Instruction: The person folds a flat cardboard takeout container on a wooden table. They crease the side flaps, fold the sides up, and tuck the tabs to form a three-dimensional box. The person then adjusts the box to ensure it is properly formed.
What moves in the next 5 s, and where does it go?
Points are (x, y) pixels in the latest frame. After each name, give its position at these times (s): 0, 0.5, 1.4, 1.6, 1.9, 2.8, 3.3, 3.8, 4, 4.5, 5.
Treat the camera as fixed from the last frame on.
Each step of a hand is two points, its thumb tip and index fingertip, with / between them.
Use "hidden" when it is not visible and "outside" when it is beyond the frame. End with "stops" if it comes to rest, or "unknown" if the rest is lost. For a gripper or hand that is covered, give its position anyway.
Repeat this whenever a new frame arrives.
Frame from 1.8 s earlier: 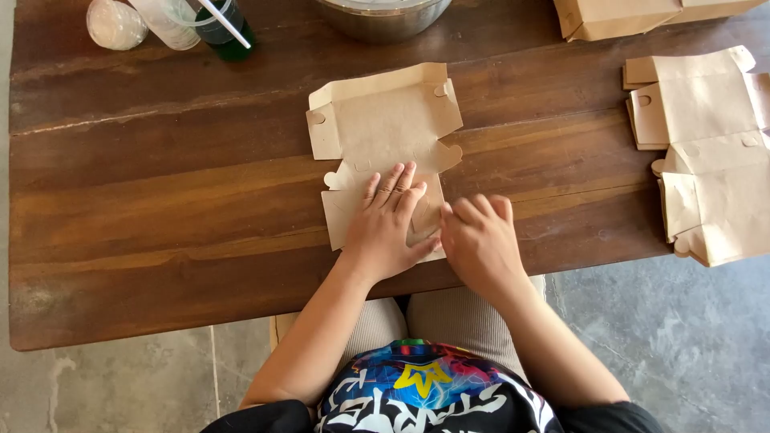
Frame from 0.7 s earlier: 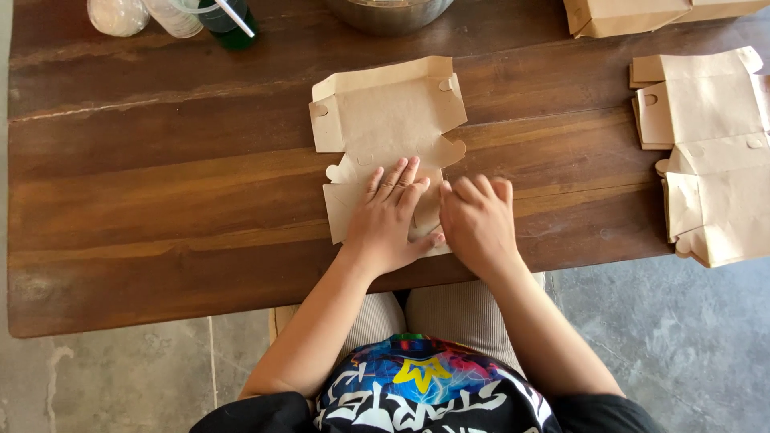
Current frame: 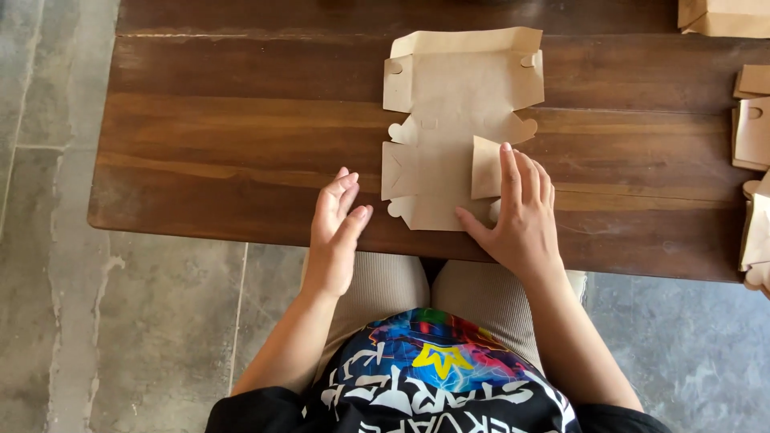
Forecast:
brown cardboard takeout container blank: (457, 127) (455, 127) (469, 127) stops
left hand: (363, 209)/(357, 181) (372, 195)/(373, 168) (444, 196)/(436, 170) (438, 204)/(434, 176) (433, 200)/(427, 158) (438, 189)/(430, 149) (438, 206)/(433, 163) (436, 228)/(432, 185) (437, 200)/(433, 158) (434, 219)/(427, 177) (436, 203)/(427, 160)
right hand: (459, 209)/(505, 144) (454, 212)/(489, 150) (443, 219)/(468, 156) (438, 203)/(448, 149) stops

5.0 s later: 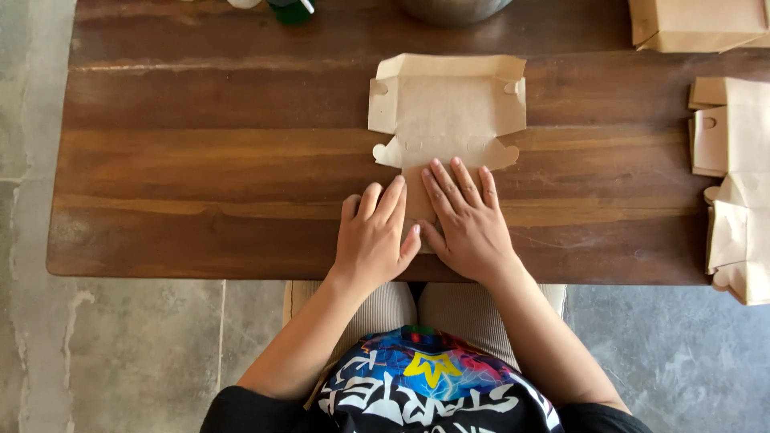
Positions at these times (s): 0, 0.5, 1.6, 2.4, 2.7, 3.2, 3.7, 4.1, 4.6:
left hand: (415, 228)/(404, 185) (416, 211)/(404, 171) (417, 257)/(404, 216) (416, 246)/(405, 205) (420, 213)/(407, 175) (418, 230)/(408, 189) (382, 231)/(380, 188) (374, 246)/(386, 214) (398, 240)/(402, 228)
right hand: (420, 226)/(425, 172) (420, 225)/(426, 173) (421, 225)/(425, 172) (421, 225)/(426, 172) (422, 226)/(427, 175) (421, 227)/(427, 174) (418, 227)/(424, 173) (419, 226)/(425, 174) (405, 238)/(425, 174)

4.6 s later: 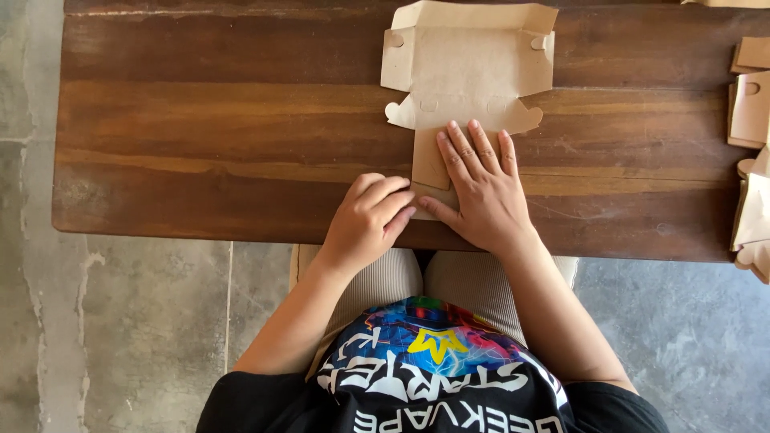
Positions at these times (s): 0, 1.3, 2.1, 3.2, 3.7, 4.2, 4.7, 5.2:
left hand: (410, 207)/(415, 194) (435, 163)/(421, 145) (459, 182)/(424, 134) (444, 270)/(414, 212) (448, 200)/(426, 151) (449, 217)/(420, 166) (445, 269)/(416, 216) (456, 196)/(423, 144)
right hand: (417, 205)/(441, 136) (420, 206)/(442, 137) (432, 205)/(443, 139) (424, 202)/(443, 136) (432, 206)/(442, 138) (425, 203)/(443, 137) (424, 202)/(444, 137) (434, 205)/(443, 138)

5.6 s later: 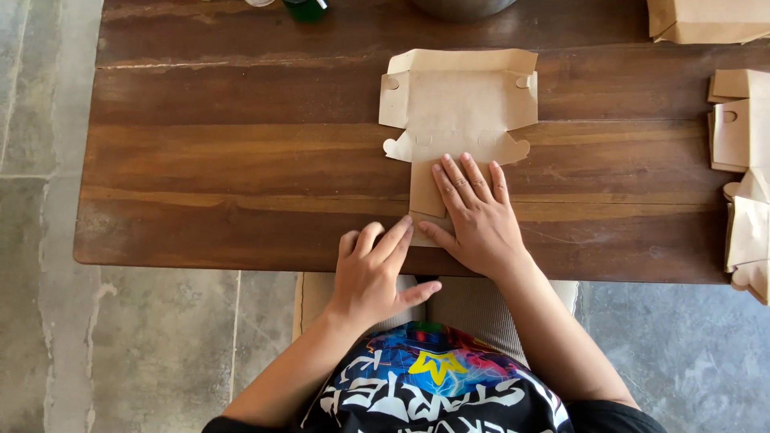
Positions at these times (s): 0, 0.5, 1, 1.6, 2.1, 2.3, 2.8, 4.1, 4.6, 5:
left hand: (438, 285)/(410, 230) (442, 261)/(415, 210) (446, 226)/(414, 178) (444, 269)/(415, 217) (443, 264)/(416, 216) (443, 265)/(415, 215) (440, 268)/(415, 222) (448, 226)/(415, 182) (442, 278)/(412, 224) (443, 273)/(413, 222)

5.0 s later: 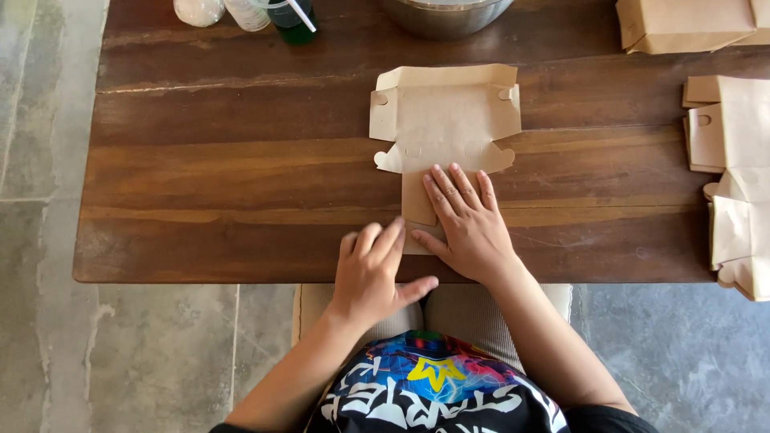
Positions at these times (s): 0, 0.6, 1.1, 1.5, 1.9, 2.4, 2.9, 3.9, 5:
left hand: (435, 279)/(405, 230) (436, 246)/(426, 198) (467, 214)/(467, 178) (473, 203)/(463, 190) (455, 183)/(457, 190) (482, 220)/(477, 157) (476, 235)/(479, 165) (472, 231)/(473, 164) (466, 233)/(474, 163)
right hand: (411, 238)/(426, 178) (498, 196)/(502, 169) (506, 198)/(526, 173) (478, 193)/(485, 158) (470, 236)/(482, 157) (470, 237)/(482, 158) (471, 242)/(482, 155) (446, 199)/(485, 137) (451, 233)/(486, 163)

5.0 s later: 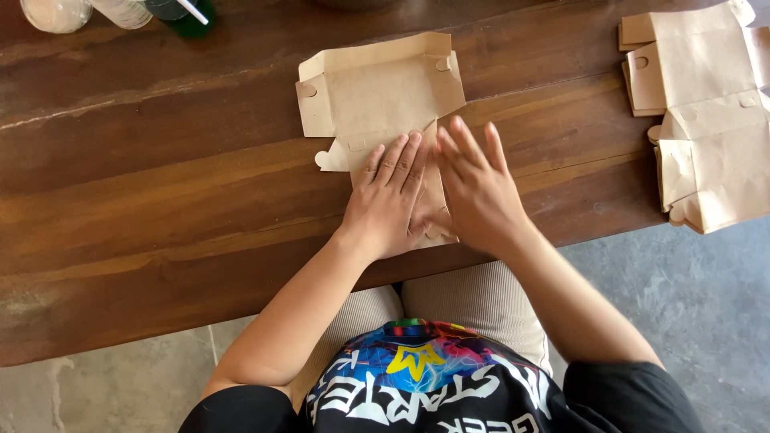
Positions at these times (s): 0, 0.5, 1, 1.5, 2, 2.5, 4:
right hand: (413, 228)/(436, 148) (407, 252)/(438, 176) (420, 300)/(446, 215) (399, 185)/(435, 122) (418, 302)/(448, 220) (415, 237)/(437, 171) (406, 204)/(437, 134)

